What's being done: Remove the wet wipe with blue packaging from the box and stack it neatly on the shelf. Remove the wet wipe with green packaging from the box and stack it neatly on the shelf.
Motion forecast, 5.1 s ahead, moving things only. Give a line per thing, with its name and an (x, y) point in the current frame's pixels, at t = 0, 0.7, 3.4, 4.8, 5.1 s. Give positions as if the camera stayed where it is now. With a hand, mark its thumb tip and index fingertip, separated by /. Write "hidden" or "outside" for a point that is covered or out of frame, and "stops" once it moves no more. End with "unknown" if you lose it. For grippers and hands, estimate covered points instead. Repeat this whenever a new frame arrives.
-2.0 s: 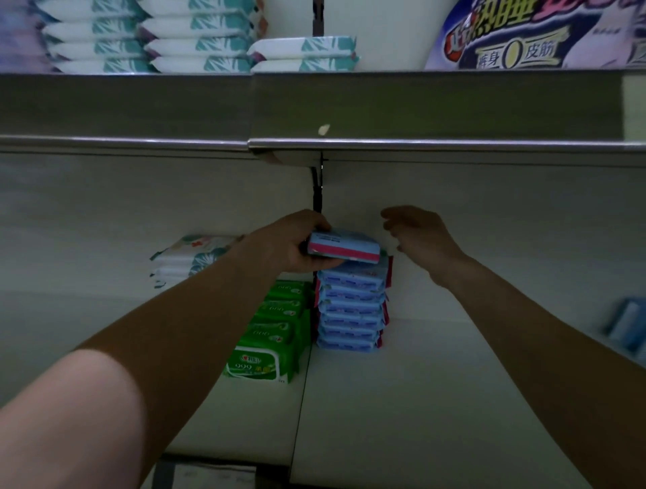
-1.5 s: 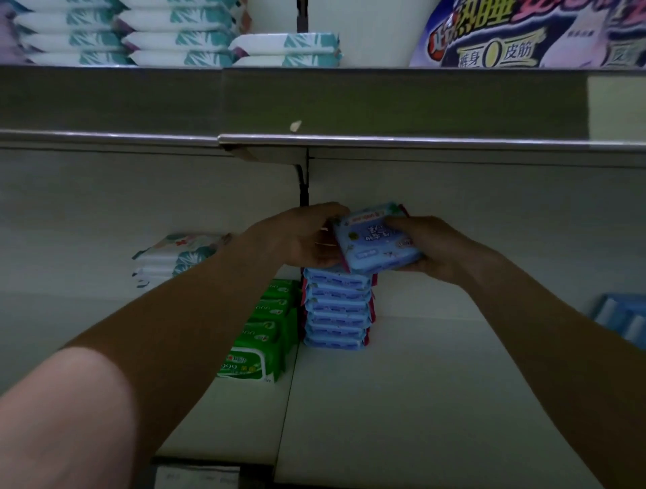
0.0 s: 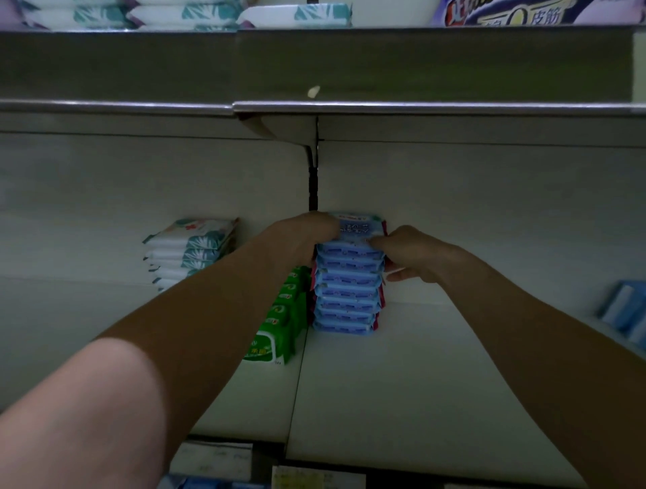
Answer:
left hand: (329, 245)/(332, 245) (332, 263)/(358, 274) (243, 230)/(244, 236) unknown
right hand: (361, 241)/(366, 253) (378, 291)/(379, 313) (254, 229)/(270, 229) unknown

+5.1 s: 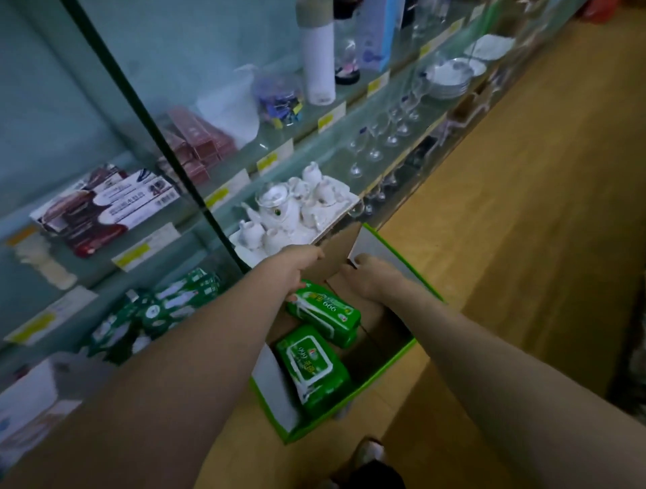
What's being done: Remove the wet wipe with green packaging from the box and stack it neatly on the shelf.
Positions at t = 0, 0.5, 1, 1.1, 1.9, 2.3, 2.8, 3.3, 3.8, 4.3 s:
green wet wipe pack: (323, 313) (323, 313) (321, 306) (320, 307) (375, 249) (499, 211) outside hidden hidden hidden
left hand: (327, 256)/(310, 259) (305, 299)/(301, 308) (306, 308)/(305, 316) (307, 309)/(308, 311) (356, 247)/(365, 260) (467, 210)/(471, 221) unknown
right hand: (342, 264)/(351, 266) (329, 313)/(344, 299) (321, 323)/(329, 287) (321, 323)/(328, 287) (365, 252)/(376, 249) (484, 214)/(485, 211) unknown

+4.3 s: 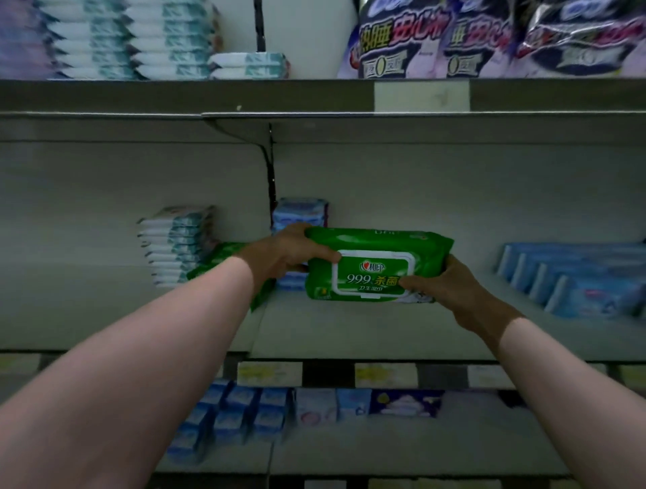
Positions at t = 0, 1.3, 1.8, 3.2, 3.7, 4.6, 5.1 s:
left hand: (339, 260)/(334, 245) (359, 255)/(345, 243) (352, 257)/(347, 236) (6, 434)/outside unknown
right hand: (399, 282)/(412, 258) (398, 273)/(407, 254) (400, 267)/(404, 235) (42, 413)/(34, 370) unknown

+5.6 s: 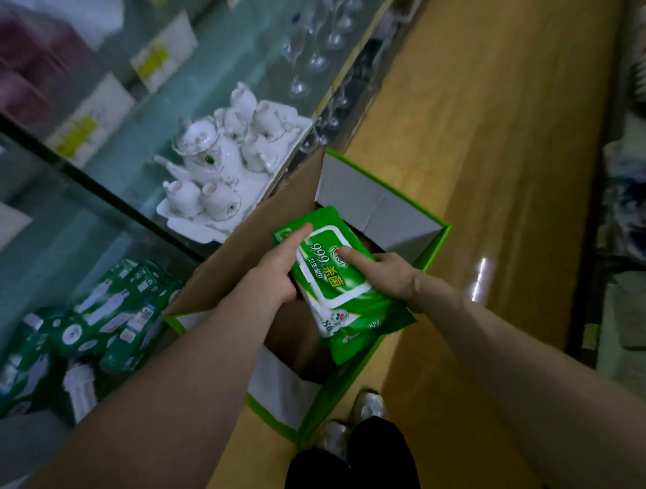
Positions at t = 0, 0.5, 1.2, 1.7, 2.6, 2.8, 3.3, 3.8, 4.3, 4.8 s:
green wet wipe pack: (341, 280) (536, 191) hidden hidden hidden hidden hidden hidden hidden hidden
left hand: (319, 229)/(328, 245) (506, 75)/(461, 125) unknown
right hand: (336, 249)/(346, 278) (616, 254)/(578, 263) unknown

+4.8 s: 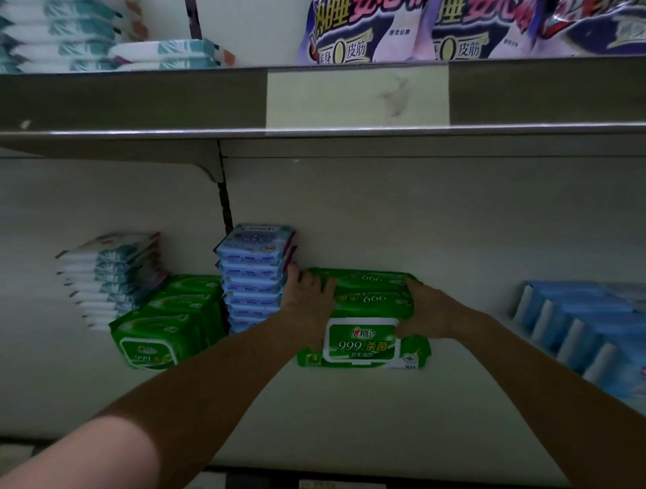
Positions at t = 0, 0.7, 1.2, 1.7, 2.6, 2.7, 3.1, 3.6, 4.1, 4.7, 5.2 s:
green wet wipe pack: (363, 331) (360, 331) (339, 341) (339, 358) hidden hidden hidden hidden hidden hidden hidden
left hand: (320, 345)/(329, 271) (314, 333)/(328, 272) (296, 324)/(315, 281) (78, 363)/(80, 328) unknown
right hand: (392, 339)/(394, 287) (367, 337)/(377, 282) (355, 337)/(358, 288) (146, 366)/(153, 334) unknown

